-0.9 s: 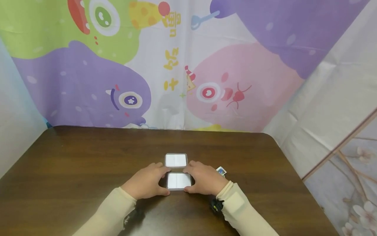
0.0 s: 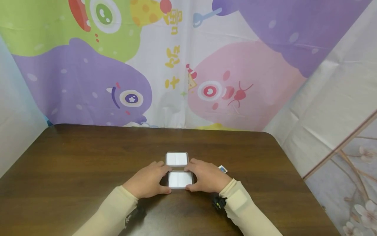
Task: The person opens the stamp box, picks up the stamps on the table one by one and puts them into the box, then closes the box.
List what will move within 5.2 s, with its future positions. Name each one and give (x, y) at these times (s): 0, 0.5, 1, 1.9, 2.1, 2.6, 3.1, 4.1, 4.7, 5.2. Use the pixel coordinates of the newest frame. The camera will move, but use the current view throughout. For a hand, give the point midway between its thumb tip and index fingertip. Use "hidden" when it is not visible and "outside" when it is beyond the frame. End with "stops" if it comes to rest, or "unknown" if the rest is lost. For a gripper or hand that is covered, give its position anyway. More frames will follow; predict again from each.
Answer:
clear plastic lid: (180, 179) (184, 172) (186, 169) (186, 169) (187, 168) (193, 161) (204, 150) (217, 149) (217, 152) (217, 153)
right hand: (184, 176) (187, 169) (188, 167) (189, 167) (189, 166) (195, 161) (206, 151) (219, 149) (219, 152) (219, 153)

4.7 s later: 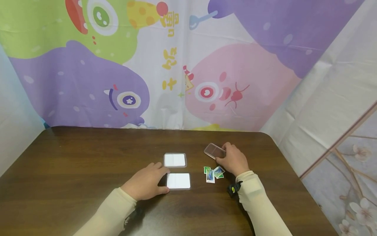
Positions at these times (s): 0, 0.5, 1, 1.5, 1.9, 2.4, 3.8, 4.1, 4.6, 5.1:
left hand: (169, 178) (168, 179) (168, 179) (168, 179) (169, 178) (169, 178) (169, 179) (169, 178) (168, 178) (167, 162)
right hand: (217, 152) (217, 154) (217, 155) (203, 153) (188, 173) (185, 179) (185, 179) stops

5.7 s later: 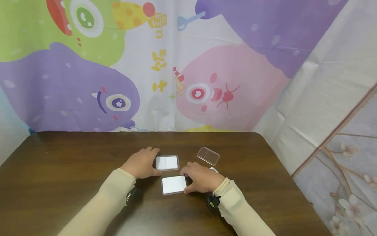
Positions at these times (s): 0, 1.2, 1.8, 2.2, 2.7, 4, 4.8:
white stamp box base: (174, 185) (178, 179) (181, 172) (181, 165) stops
white stamp box base: (167, 163) (153, 168) (151, 174) (153, 175) (161, 181) (168, 184) (169, 184)
clear plastic lid: (167, 163) (153, 167) (151, 173) (153, 174) (161, 180) (168, 183) (169, 182)
left hand: (160, 160) (147, 170) (145, 175) (146, 176) (154, 181) (158, 184) (159, 184)
right hand: (181, 180) (185, 178) (187, 173) (187, 165) (176, 168) (174, 180) (174, 179)

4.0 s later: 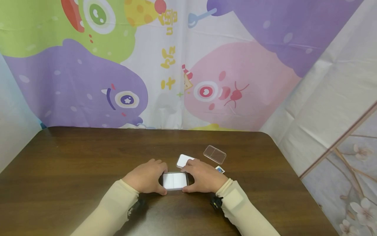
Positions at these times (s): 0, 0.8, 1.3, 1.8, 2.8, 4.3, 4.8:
clear plastic lid: (175, 180) (175, 180) (176, 180) (176, 180) (179, 173) (190, 143) (190, 144)
right hand: (181, 178) (181, 176) (180, 176) (181, 176) (184, 170) (193, 146) (192, 146)

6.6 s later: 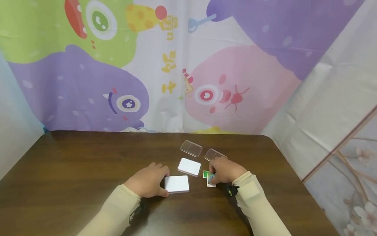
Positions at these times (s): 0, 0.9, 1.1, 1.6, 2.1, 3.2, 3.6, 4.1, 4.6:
blue-green landscape stamp: (211, 180) (206, 179) (205, 179) (206, 174) (206, 170) (204, 161) (202, 160) (197, 163) (186, 180)
right hand: (209, 176) (206, 173) (206, 173) (203, 169) (202, 166) (202, 159) (200, 159) (194, 162) (184, 177)

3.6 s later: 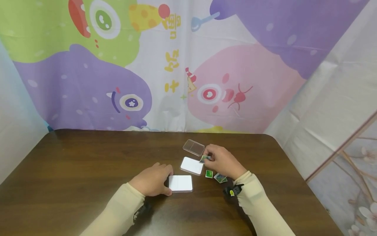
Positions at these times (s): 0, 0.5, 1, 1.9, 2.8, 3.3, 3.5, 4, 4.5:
blue-green landscape stamp: (204, 159) (199, 162) (188, 179) (188, 183) stops
right hand: (203, 158) (196, 161) (187, 176) (186, 181) (193, 172) (219, 171) stops

